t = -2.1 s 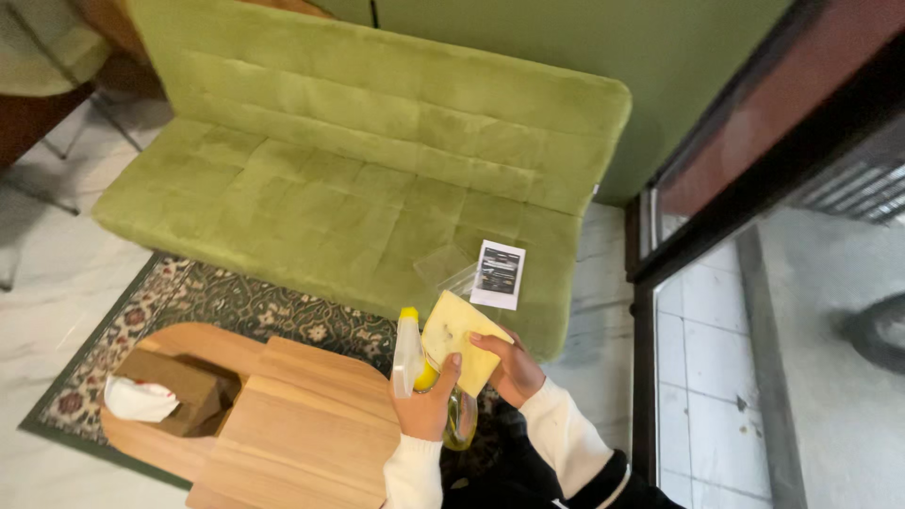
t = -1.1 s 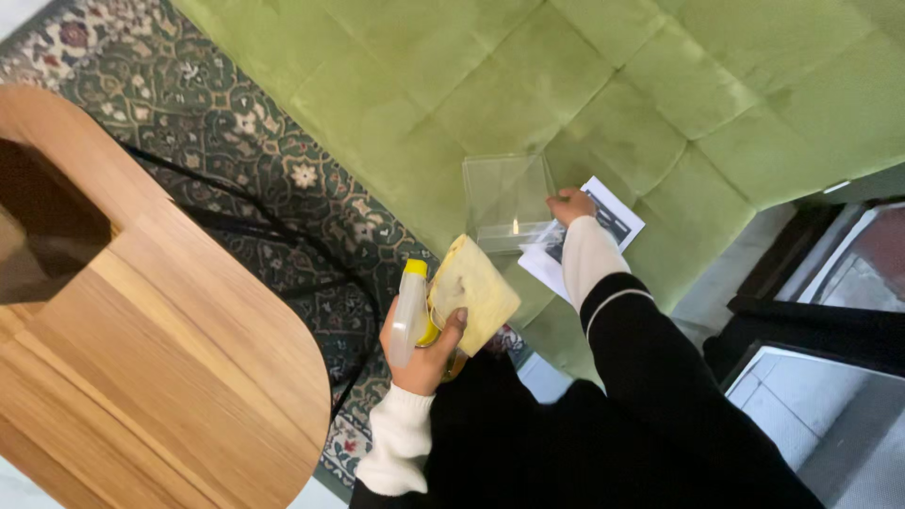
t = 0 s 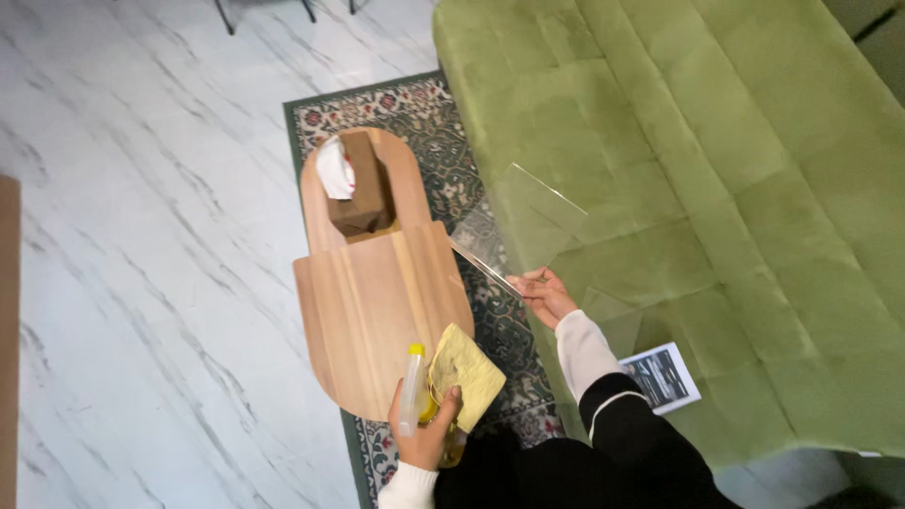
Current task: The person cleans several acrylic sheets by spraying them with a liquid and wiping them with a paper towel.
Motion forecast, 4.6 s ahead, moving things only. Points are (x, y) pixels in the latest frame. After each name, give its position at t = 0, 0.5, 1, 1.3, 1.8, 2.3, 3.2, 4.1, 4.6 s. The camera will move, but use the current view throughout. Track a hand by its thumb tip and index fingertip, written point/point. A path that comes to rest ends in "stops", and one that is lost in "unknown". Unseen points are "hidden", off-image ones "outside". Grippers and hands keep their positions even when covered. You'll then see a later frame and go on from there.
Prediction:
spray bottle with yellow nozzle: (426, 407) (294, 426) (196, 408) (208, 400) (314, 388) (550, 399) (587, 403) (309, 503) (232, 465)
folded yellow cloth: (467, 375) (353, 386) (268, 374) (279, 373) (374, 377) (587, 399) (606, 392) (377, 460) (304, 426)
clear acrylic sign holder: (520, 229) (393, 249) (346, 246) (341, 252) (329, 262) stops
clear acrylic sign holder: (605, 325) (605, 325) (605, 325) (605, 325) (605, 325) (605, 325) (625, 316) (423, 356) (397, 338)
left hand: (456, 391)/(436, 382) (324, 405)/(306, 408) (226, 386)/(209, 377) (238, 384)/(222, 370) (346, 381)/(331, 366) (582, 396)/(568, 373) (608, 394)/(587, 373) (341, 482)/(318, 473) (260, 450)/(236, 433)
right hand: (522, 286)/(529, 275) (376, 293)/(389, 300) (341, 292)/(355, 291) (327, 294)/(343, 287) (410, 305)/(413, 297) (652, 360)/(647, 358) (644, 334)/(646, 332) (376, 394)/(385, 395) (381, 370)/(386, 378)

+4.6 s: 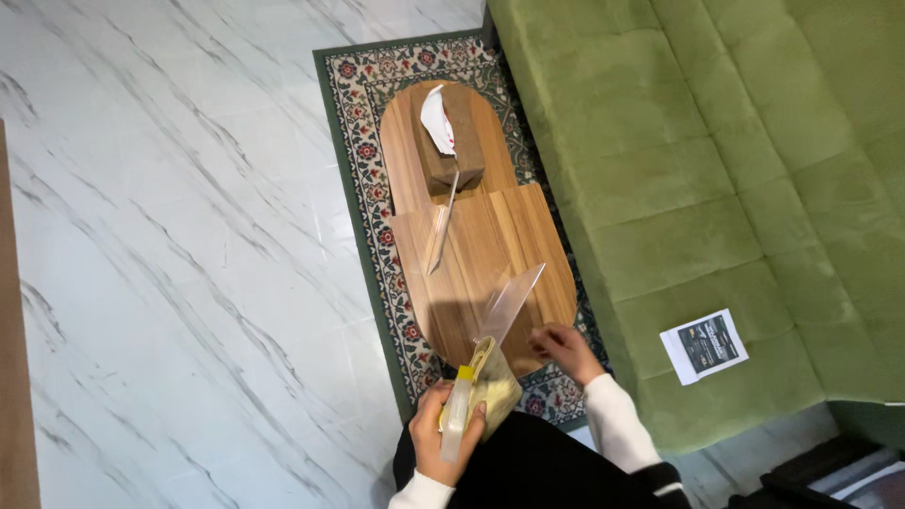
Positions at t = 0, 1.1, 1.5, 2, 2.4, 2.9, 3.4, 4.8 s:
spray bottle with yellow nozzle: (457, 418) (296, 107) (342, 43) (364, 7) (355, 10) outside (367, 143) (311, 165)
folded yellow cloth: (492, 385) (400, 161) (472, 92) (449, 119) (455, 119) (446, 114) stops
clear acrylic sign holder: (441, 226) (441, 226) (441, 226) (441, 226) (441, 226) (441, 226) (441, 226) (448, 201)
left hand: (480, 405)/(455, 390) (312, 101)/(302, 90) (359, 36)/(354, 22) (384, 1)/outside (374, 8)/outside outside (351, 144)/(386, 130) (477, 156)/(474, 170)
right hand: (533, 335)/(530, 342) (394, 129)/(398, 128) (468, 54)/(475, 56) (465, 87)/(475, 94) (467, 98)/(486, 93) outside (357, 117)/(386, 123) (325, 138)/(340, 142)

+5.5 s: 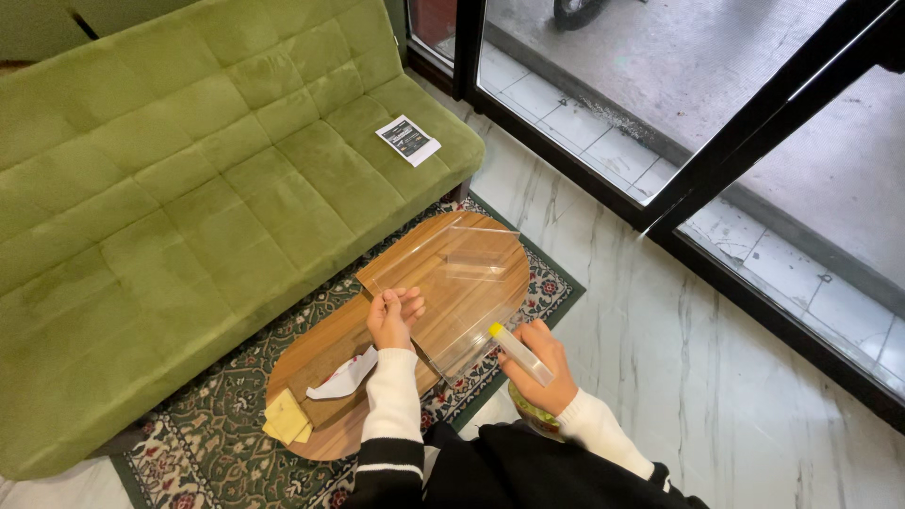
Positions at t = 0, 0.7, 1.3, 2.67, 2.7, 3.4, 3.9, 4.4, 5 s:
spray bottle with yellow nozzle: (527, 375) (492, 312) (430, 294) (422, 286) (422, 286) (422, 286) hidden hidden hidden
clear acrylic sign holder: (444, 300) (385, 315) (340, 388) (307, 475) (307, 472) (320, 431) (392, 395) (411, 398) (428, 390)
white paper towel: (344, 378) (344, 378) (344, 378) (301, 367) (304, 368) (243, 396) (346, 420) (380, 394) (399, 362)
left hand: (388, 290)/(400, 293) (323, 329)/(337, 326) (268, 439)/(282, 430) outside/(260, 490) outside/(261, 486) (230, 436)/(273, 411) (300, 372)/(339, 347) (320, 368)/(359, 342) (338, 357)/(372, 329)
right hand: (503, 356)/(509, 352) (471, 290)/(478, 269) (405, 281)/(416, 259) (321, 368)/(320, 358) (322, 366)/(320, 357) (327, 443)/(317, 418) (370, 436)/(337, 391) (398, 425)/(369, 372) (416, 389)/(385, 349)

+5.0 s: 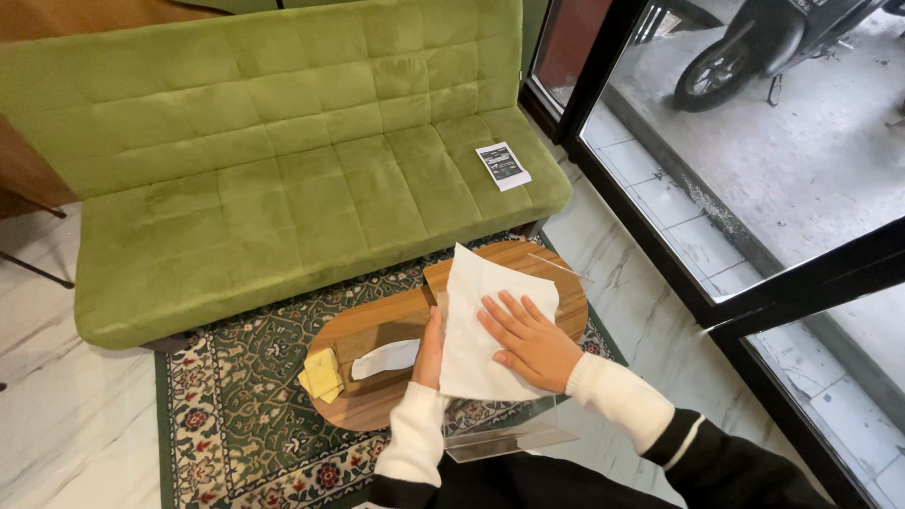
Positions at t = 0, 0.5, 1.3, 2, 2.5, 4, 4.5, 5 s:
clear acrylic sign holder: (498, 368) (517, 361) (528, 345) (529, 327) (563, 321) (562, 325) (580, 336) (579, 338)
white paper towel: (495, 322) (498, 304) (535, 275) (606, 344) (621, 364) (564, 313) (541, 279) (568, 263)
left hand: (432, 309)/(464, 299) (462, 302)/(488, 289) (455, 288)/(488, 279) (452, 276)/(488, 266) (483, 284)/(502, 274) (498, 282)/(508, 263) (525, 283)/(509, 263) (515, 284)/(531, 275)
right hand: (497, 355)/(481, 311) (497, 330)/(482, 287) (526, 293)/(508, 260) (629, 378)/(618, 384) (650, 375)/(613, 380) (554, 329)/(529, 315) (538, 262)/(533, 253) (577, 230)/(580, 251)

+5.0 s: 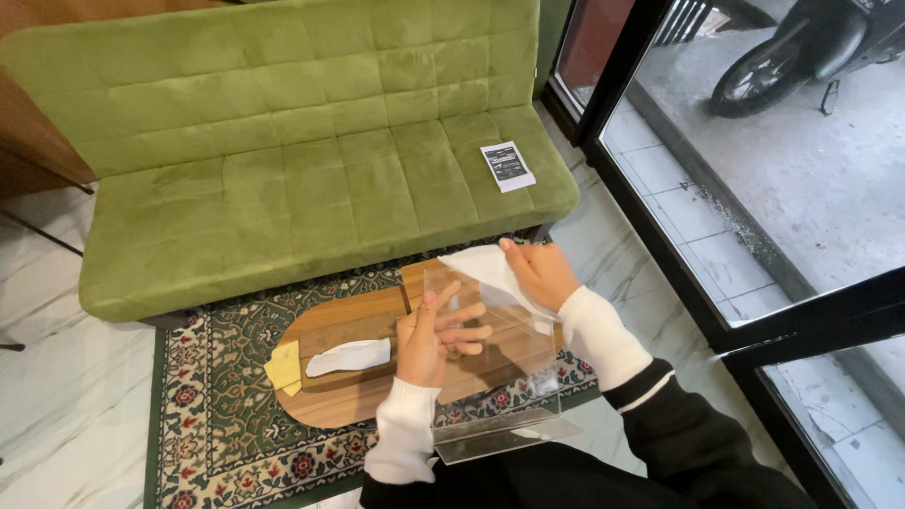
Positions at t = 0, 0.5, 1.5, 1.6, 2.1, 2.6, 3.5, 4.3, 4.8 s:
spray bottle with yellow nozzle: (454, 314) (454, 314) (454, 314) (454, 314) (442, 292) (419, 304) (306, 364) (399, 341) (457, 308)
clear acrylic sign holder: (493, 356) (483, 338) (390, 348) (395, 349) (356, 316) (309, 293) (323, 301) (316, 310) (315, 320)
white paper towel: (495, 276) (530, 302) (488, 287) (492, 296) (475, 319) (457, 344) stops
left hand: (426, 294)/(457, 286) (415, 292)/(427, 276) (340, 336)/(388, 301) (341, 336)/(390, 301) (303, 293)/(361, 263) (268, 270)/(330, 251) (285, 270)/(343, 253) (280, 282)/(332, 261) (263, 303)/(310, 271)
right hand: (510, 242)/(519, 264) (524, 306)/(513, 298) (497, 285)/(501, 265) (498, 289)/(502, 270) (451, 323)/(461, 292) (454, 303)/(465, 285) (372, 381)/(377, 369) (419, 340)/(436, 317) (449, 297)/(473, 284)

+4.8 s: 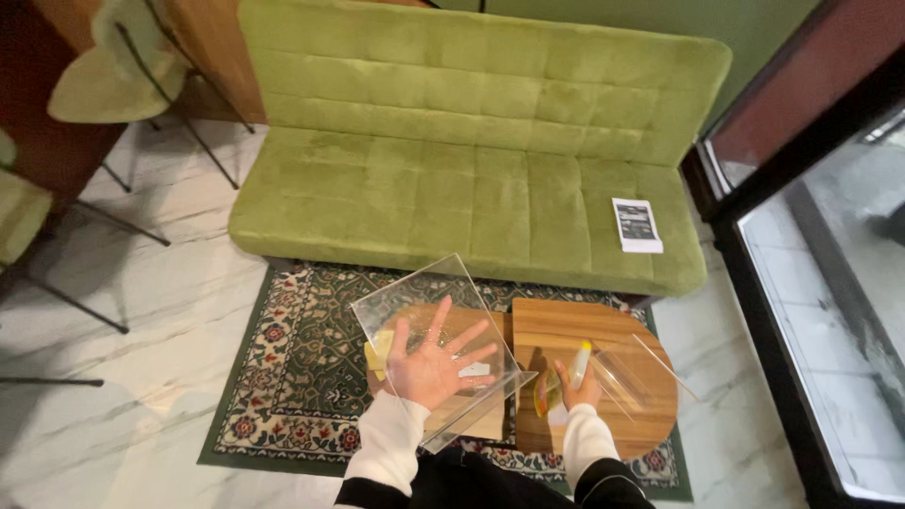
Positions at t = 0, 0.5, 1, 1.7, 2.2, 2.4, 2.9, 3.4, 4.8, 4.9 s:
clear acrylic sign holder: (438, 348) (480, 357) (537, 386) (481, 367) (465, 375) (503, 418) (494, 410) (508, 423) (473, 389) (471, 389)
white paper towel: (557, 414) (566, 441) (608, 404) (452, 375) (462, 387) (450, 364) (448, 367) (468, 344) (412, 431) (439, 434)
left hand: (399, 315)/(447, 298) (447, 320)/(495, 312) (517, 338)/(571, 348) (462, 330)/(514, 334) (450, 336)/(499, 335) (490, 365)/(533, 368) (482, 361)/(526, 369) (492, 372)/(533, 396) (460, 335)/(514, 355) (455, 334)/(510, 355)
right hand: (553, 358)/(581, 352) (555, 416)/(584, 373) (615, 427)/(645, 394) (468, 431)/(451, 394) (475, 431)/(463, 406) (469, 411)/(457, 371) (460, 411)/(449, 372) (483, 386)/(471, 350) (404, 493)/(420, 458) (435, 486)/(447, 461)

